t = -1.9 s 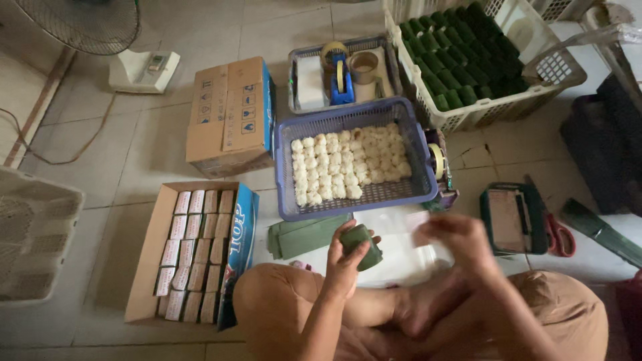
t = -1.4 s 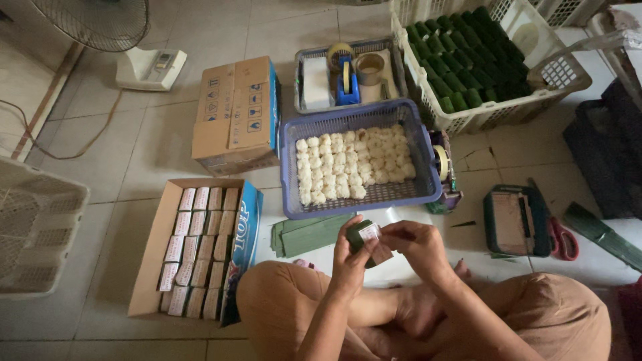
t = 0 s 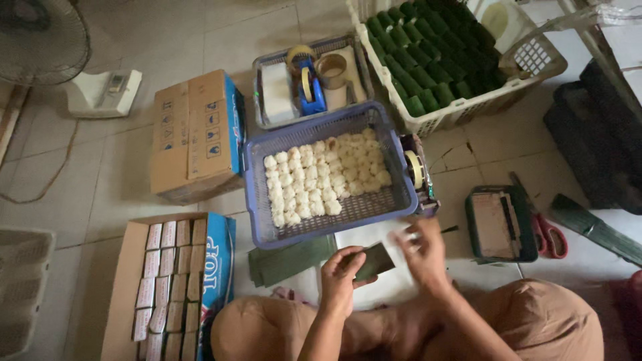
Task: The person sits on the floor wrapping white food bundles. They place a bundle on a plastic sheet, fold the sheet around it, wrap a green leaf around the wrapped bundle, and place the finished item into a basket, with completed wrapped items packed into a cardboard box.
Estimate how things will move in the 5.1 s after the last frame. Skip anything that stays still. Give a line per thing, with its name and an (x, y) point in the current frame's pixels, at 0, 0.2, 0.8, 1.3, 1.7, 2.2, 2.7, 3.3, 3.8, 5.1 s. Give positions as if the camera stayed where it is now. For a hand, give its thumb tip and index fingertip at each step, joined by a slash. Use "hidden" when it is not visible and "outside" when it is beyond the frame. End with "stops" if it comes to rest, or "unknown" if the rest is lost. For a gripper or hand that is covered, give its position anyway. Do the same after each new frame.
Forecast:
green leaf-wrapped packet: (373, 261) (372, 259) (369, 256) (363, 260) (345, 292) (214, 305) (129, 345) (136, 345) stops
left hand: (361, 256)/(361, 250) (359, 253)/(359, 248) (363, 257)/(359, 251) (364, 270)/(358, 264) (350, 296)/(342, 284) (236, 309)/(218, 295) (144, 340)/(140, 338) (163, 324)/(151, 328) (185, 283)/(147, 298) (386, 280)/(380, 280)
right hand: (400, 233)/(406, 221) (432, 200)/(438, 196) (436, 214)/(438, 210) (374, 261)/(379, 238) (372, 274)/(362, 260) (292, 298)/(276, 253) (289, 301)/(276, 268) (304, 301)/(298, 276) (329, 299)/(320, 276) (401, 246)/(403, 241)

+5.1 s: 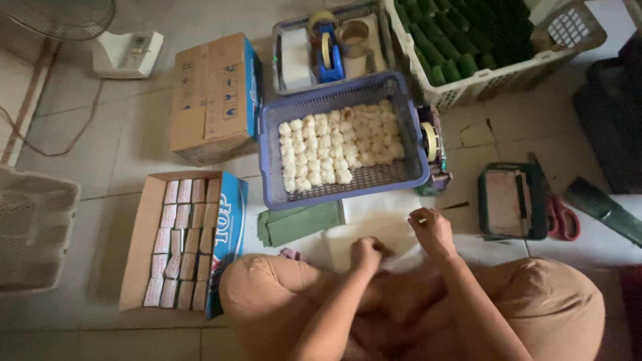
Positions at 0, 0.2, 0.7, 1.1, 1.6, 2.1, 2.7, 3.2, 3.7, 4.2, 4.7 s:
translucent plastic sheet: (373, 246) (372, 248) (367, 256) (307, 130) (317, 168) (364, 168) (352, 203) (329, 200) (354, 216) (365, 236) (359, 234)
white food bundle: (343, 176) (343, 176) (343, 176) (343, 176) (342, 172) (363, 185) (343, 215) (325, 212) (347, 219) (365, 237) (364, 236)
left hand: (392, 250)/(385, 250) (386, 245)/(381, 245) (363, 242)/(362, 236) (308, 150)/(312, 136) (344, 185)/(344, 180) (355, 183)/(352, 178) (331, 207)/(341, 190) (339, 213)/(328, 195) (360, 220)/(359, 214) (352, 223)/(352, 227) (281, 227)/(272, 219)
right hand: (410, 218)/(412, 214) (411, 218)/(413, 214) (390, 236)/(386, 237) (387, 228)/(385, 227) (381, 233)/(382, 232) (377, 212)/(383, 192) (360, 224)/(357, 211) (357, 217)/(369, 199) (362, 231)/(369, 209) (370, 229)/(367, 222) (368, 238)/(369, 230)

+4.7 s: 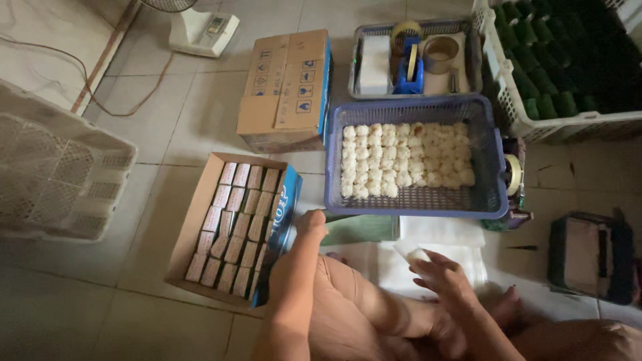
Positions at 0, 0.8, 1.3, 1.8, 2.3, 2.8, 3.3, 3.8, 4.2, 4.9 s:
green leaf wrapper: (359, 229) (437, 285) (487, 271) (502, 263) (466, 256) (468, 234) (457, 232) (459, 250) (492, 265) (513, 252)
clear plastic sleeve: hidden hidden hidden hidden hidden (401, 231) (397, 233) (413, 245) (431, 250) (438, 254)
left hand: (329, 230)/(321, 221) (398, 237)/(425, 229) (427, 239)/(424, 230) (426, 249)/(426, 222) (422, 255)/(411, 235) (407, 224)/(385, 217) (392, 228)/(385, 229) (406, 244)/(404, 228) (432, 249)/(422, 220) (444, 250)/(433, 224)
right hand: (424, 262)/(422, 253) (431, 252)/(431, 247) (441, 256)/(438, 249) (433, 260)/(445, 241) (428, 264)/(440, 253) (442, 247)/(455, 235) (442, 240)/(451, 233) (428, 250)/(436, 237) (443, 254)/(447, 241) (452, 253)/(451, 245)

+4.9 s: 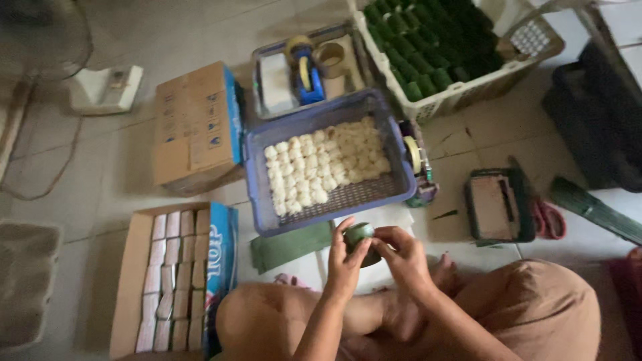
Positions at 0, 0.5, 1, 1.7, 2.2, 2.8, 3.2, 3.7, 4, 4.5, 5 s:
green leaf wrapper: (362, 243) (354, 249) (349, 250) (332, 261) (348, 263) (360, 257) (338, 258) (316, 256) (324, 250) (369, 251) (367, 241)
clear plastic sleeve: (364, 247) (356, 253) (354, 253) (336, 265) (352, 268) (363, 260) (344, 263) (321, 257) (327, 251) (372, 251) (370, 241)
pink printed paper label: hidden (493, 191) (494, 192) (372, 247) (512, 202) (381, 243) (346, 256) (322, 248) hidden hidden hidden
pink printed paper label: hidden hidden hidden (374, 249) (508, 204) (505, 215) stops
left hand: (368, 241)/(354, 219) (357, 242)/(348, 227) (352, 245)/(337, 225) (333, 257)/(321, 236) (351, 259)/(340, 239) (362, 253)/(347, 229) (344, 252)/(331, 235) (323, 255)/(318, 235) (330, 249)/(325, 233) (356, 240)/(354, 241) (354, 237)/(352, 236)
right hand: (376, 241)/(374, 234) (483, 207)/(487, 210) (483, 209)/(496, 213) (381, 239)/(378, 225) (507, 200)/(518, 197) (389, 239)/(390, 231) (360, 254)/(357, 245) (337, 263)/(332, 243) (341, 262)/(334, 236) (436, 182)/(438, 181) (434, 199)/(437, 195)

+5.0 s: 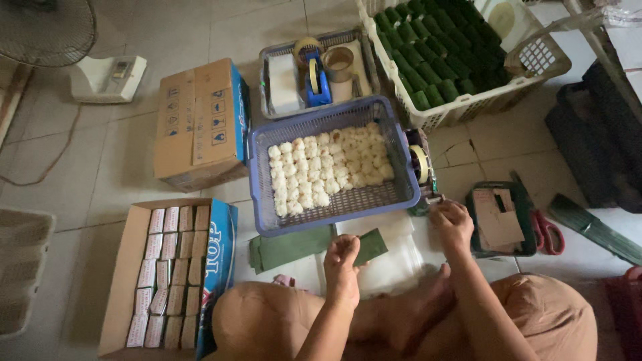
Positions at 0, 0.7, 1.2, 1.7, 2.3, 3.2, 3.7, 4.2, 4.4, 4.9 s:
green leaf wrapper: (368, 247) (357, 244) (331, 260) (181, 224) (206, 212) (202, 216) stops
clear plastic sleeve: (370, 247) (360, 243) (334, 258) (185, 222) (208, 211) hidden hidden hidden hidden hidden
translucent plastic sheet: hidden hidden hidden hidden hidden (370, 264) (364, 268) (307, 241) (211, 179) (305, 195)
left hand: (355, 242)/(352, 241) (361, 257)/(352, 249) (332, 275)/(317, 253) (199, 226)/(179, 230) (212, 209)/(210, 208) (385, 270)/(387, 270) (376, 261)/(372, 260) (305, 230)/(307, 228) (249, 186)/(241, 172) (321, 193)/(322, 197)
right hand: (435, 209)/(438, 205) (367, 245)/(377, 229) (346, 258)/(339, 240) (332, 253)/(330, 233) (345, 266)/(343, 252) (409, 236)/(404, 228) (394, 244)/(392, 245) (382, 260)/(374, 255) stops

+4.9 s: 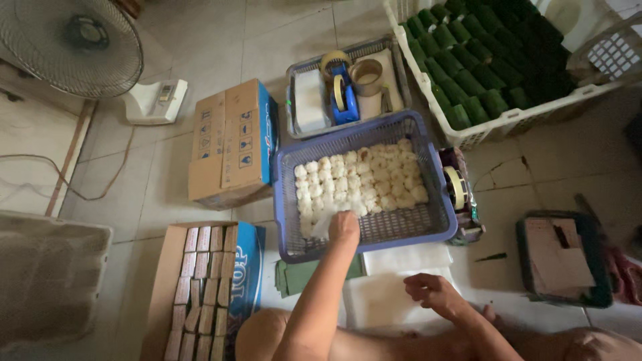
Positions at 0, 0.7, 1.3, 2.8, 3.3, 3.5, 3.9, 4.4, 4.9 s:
translucent plastic sheet: (333, 217) (367, 224) (384, 264) (380, 293) (375, 289) (384, 290) (432, 277) (354, 291) (352, 292)
white food bundle: (346, 217) (374, 232) (364, 280) (379, 297) (377, 294) (387, 294) (435, 280) (360, 295) (351, 299)
green leaf wrapper: (320, 271) (320, 271) (320, 271) (320, 271) (324, 270) (324, 271) (317, 274) (315, 299) (344, 333)
left hand: (350, 214)/(352, 218) (369, 232)/(369, 222) (358, 273)/(362, 256) (370, 274)/(369, 275) (306, 275)/(291, 253) (304, 278)/(293, 258) (297, 263)/(287, 259) (298, 280)/(311, 271) (317, 296)/(341, 265)
right hand: (412, 292)/(404, 282) (400, 272)/(402, 247) (379, 292)/(382, 271) (380, 295)/(381, 280) (380, 295)/(379, 282) (390, 296)/(390, 282) (444, 279)/(446, 270) (372, 294)/(373, 279) (360, 298)/(358, 287)

